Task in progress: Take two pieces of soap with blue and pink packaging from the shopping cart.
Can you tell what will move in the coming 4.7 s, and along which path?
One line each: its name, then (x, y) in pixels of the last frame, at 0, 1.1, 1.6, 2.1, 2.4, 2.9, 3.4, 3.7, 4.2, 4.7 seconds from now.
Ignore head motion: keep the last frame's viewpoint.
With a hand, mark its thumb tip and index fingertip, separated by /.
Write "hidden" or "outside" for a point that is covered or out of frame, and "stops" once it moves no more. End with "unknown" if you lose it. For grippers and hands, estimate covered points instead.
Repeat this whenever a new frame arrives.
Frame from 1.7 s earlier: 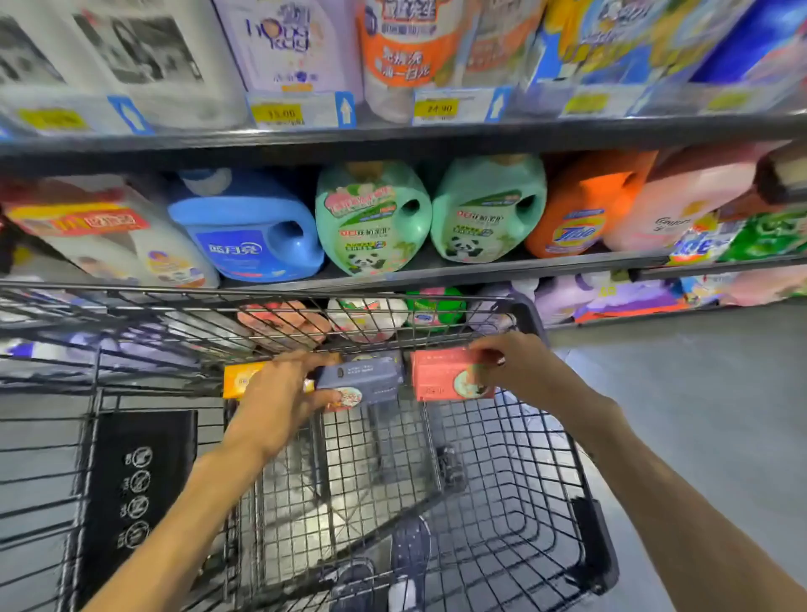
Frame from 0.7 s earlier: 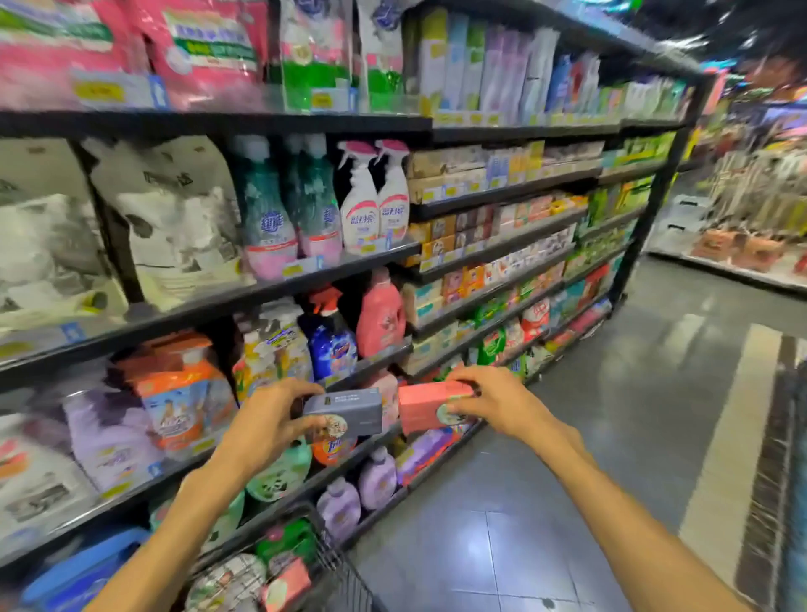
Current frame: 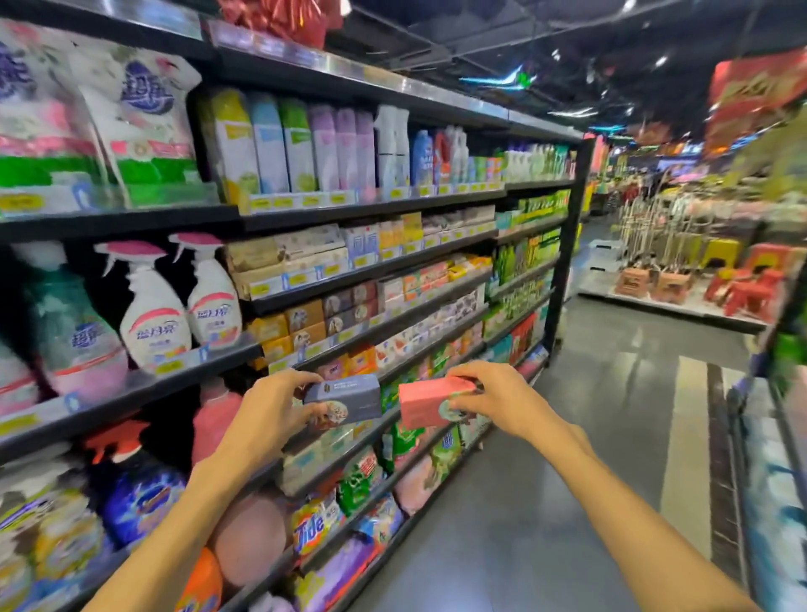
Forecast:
blue soap box: (343, 400) (362, 300) (357, 307) (357, 311) (355, 313) (363, 304) (370, 296) stops
pink soap box: (436, 401) (392, 294) (389, 293) (383, 298) (381, 298) (381, 296) (381, 295) (387, 290) (391, 295) (382, 298)
left hand: (331, 410)/(323, 381) (352, 310)/(338, 298) (345, 316)/(335, 307) (348, 319)/(337, 311) (344, 322)/(335, 313) (361, 313)/(349, 302) (393, 301)/(377, 297) (391, 295)/(383, 292) (391, 300)/(379, 291) (380, 301)/(361, 287)
right hand: (450, 403)/(450, 380) (401, 294)/(394, 283) (396, 291)/(388, 280) (389, 295)/(381, 284) (387, 294)/(380, 283) (390, 292)/(382, 285) (394, 297)/(386, 296) (399, 294)/(391, 291) (398, 294)/(383, 278) (385, 295)/(375, 285)

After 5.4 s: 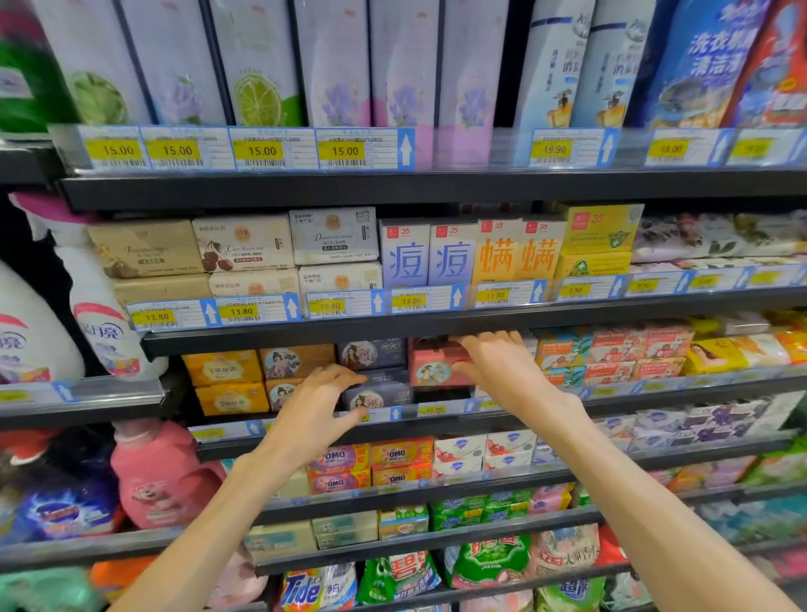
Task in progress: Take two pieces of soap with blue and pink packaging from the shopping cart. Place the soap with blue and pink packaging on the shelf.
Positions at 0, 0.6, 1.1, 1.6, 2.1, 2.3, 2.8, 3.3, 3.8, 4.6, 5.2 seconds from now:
pink soap box: (443, 367) (440, 365) (441, 367) (440, 370) (437, 386) (437, 386) (436, 387) (431, 394) (431, 394) hidden hidden
left hand: (367, 404)/(366, 374) (356, 398)/(362, 381) (361, 395)/(363, 378) (353, 396)/(351, 382) (353, 394)/(352, 382) (354, 394)/(353, 381) (353, 397)/(354, 382) (330, 427)/(323, 402) outside unknown
right hand: (454, 362)/(460, 339) (455, 359)/(461, 341) (459, 360)/(460, 337) (453, 361)/(452, 335) (445, 388)/(444, 359) (447, 385)/(444, 355) (459, 399)/(459, 374) (421, 415)/(415, 386) outside/(157, 611) unknown

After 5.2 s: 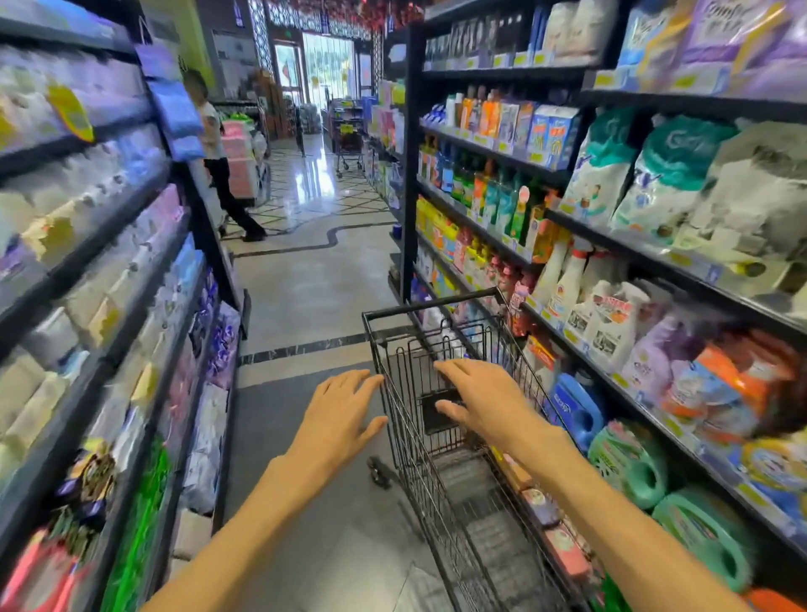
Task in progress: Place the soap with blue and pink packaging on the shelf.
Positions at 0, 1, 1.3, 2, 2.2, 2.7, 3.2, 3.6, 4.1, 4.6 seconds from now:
blue soap box: (540, 506) (540, 506) (540, 506) (540, 506) (540, 506) (538, 508) (533, 508) (533, 504) (537, 474) (586, 437)
pink soap box: (566, 550) (566, 550) (566, 550) (566, 550) (566, 550) (563, 547) (562, 556) (556, 541) (560, 537) (627, 523)
left hand: (387, 415)/(381, 372) (530, 391)/(551, 379) (531, 436)/(549, 430) (524, 495)/(539, 495) (525, 500)/(542, 498) (517, 503)/(544, 498) (515, 500)/(535, 497) (522, 505)/(534, 497) (524, 475)/(535, 468) (574, 434)/(597, 435)
right hand: (437, 401)/(437, 357) (585, 399)/(615, 385) (573, 460)/(598, 458) (552, 533)/(567, 533) (557, 540)/(568, 541) (568, 546)/(579, 548) (561, 551)/(581, 551) (570, 527)/(563, 520) (566, 540)/(575, 535) (618, 508)/(643, 515)

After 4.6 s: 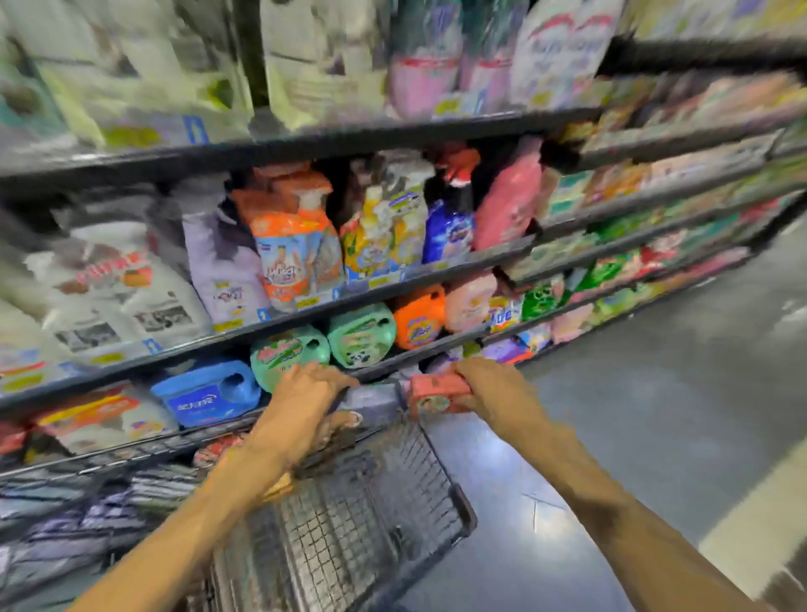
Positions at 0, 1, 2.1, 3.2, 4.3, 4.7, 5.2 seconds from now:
blue soap box: (367, 406) outside (796, 114) (703, 92) (688, 90) stops
pink soap box: (440, 395) outside outside (712, 91) (697, 95) (692, 95) (685, 97)
left hand: (364, 421)/(353, 390) outside (792, 118)/(782, 103) (681, 100)/(674, 81) (656, 100)/(656, 81) stops
right hand: (446, 400)/(448, 380) outside outside (714, 96)/(711, 76) (698, 94)/(691, 75) (695, 92)/(686, 75) (689, 106)/(680, 85)

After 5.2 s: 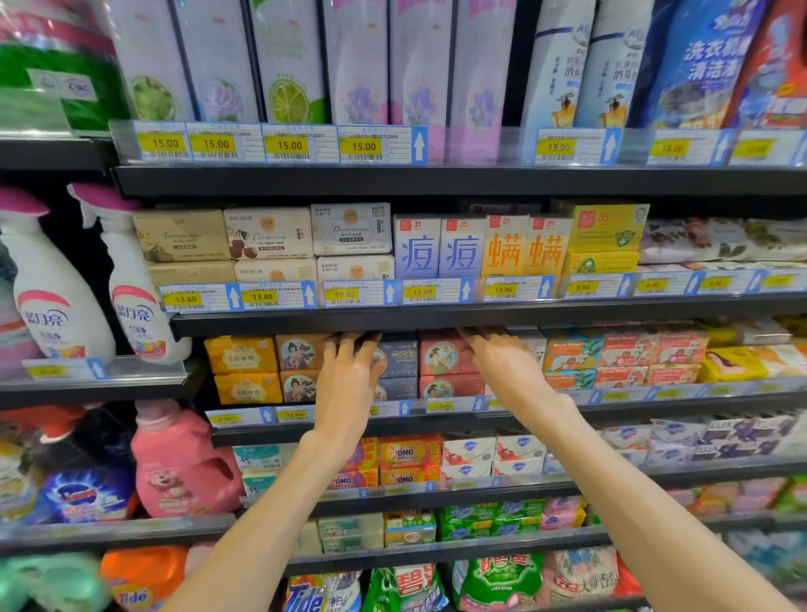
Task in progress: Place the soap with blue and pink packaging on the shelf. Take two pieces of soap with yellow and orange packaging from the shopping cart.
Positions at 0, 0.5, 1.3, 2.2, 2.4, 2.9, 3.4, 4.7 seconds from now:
left hand: (374, 363)/(369, 336) (374, 366)/(369, 340) (299, 490)/(284, 441) unknown
right hand: (483, 367)/(467, 334) (485, 379)/(470, 343) (386, 452)/(369, 405) unknown

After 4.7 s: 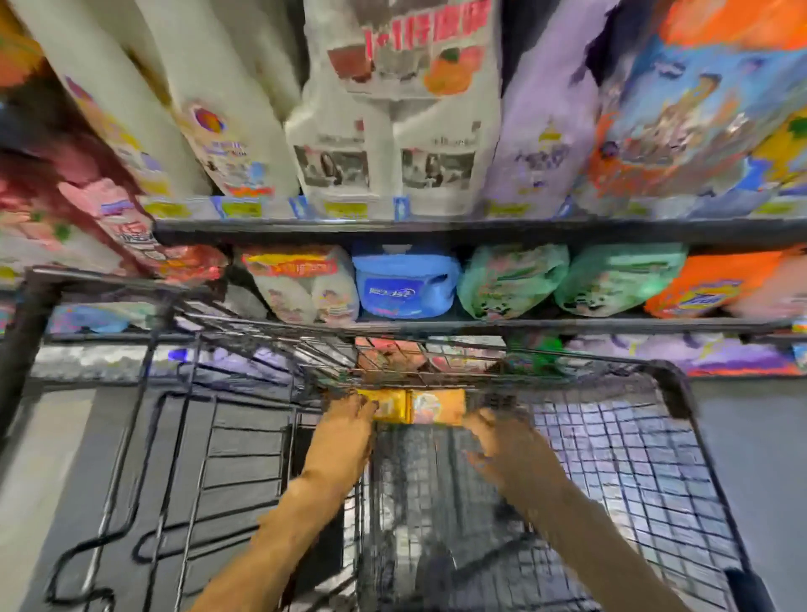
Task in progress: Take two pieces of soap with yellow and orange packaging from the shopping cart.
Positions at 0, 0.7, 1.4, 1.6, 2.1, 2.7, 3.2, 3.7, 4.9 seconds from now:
yellow soap box: (382, 405) (382, 405) (386, 408) (386, 407) (385, 426) (440, 426) outside hidden hidden
orange soap box: (438, 406) (438, 406) (436, 405) (436, 407) (435, 422) (523, 442) outside hidden hidden
left hand: (353, 466)/(365, 428) (363, 423)/(372, 383) (371, 430)/(374, 400) (378, 431)/(374, 404) (378, 433)/(374, 406) (400, 457)/(412, 419) outside unknown
right hand: (469, 460)/(461, 419) (455, 447)/(454, 420) (446, 416)/(452, 383) (452, 432)/(453, 382) (452, 425)/(450, 393) (552, 465)/(551, 449) outside unknown

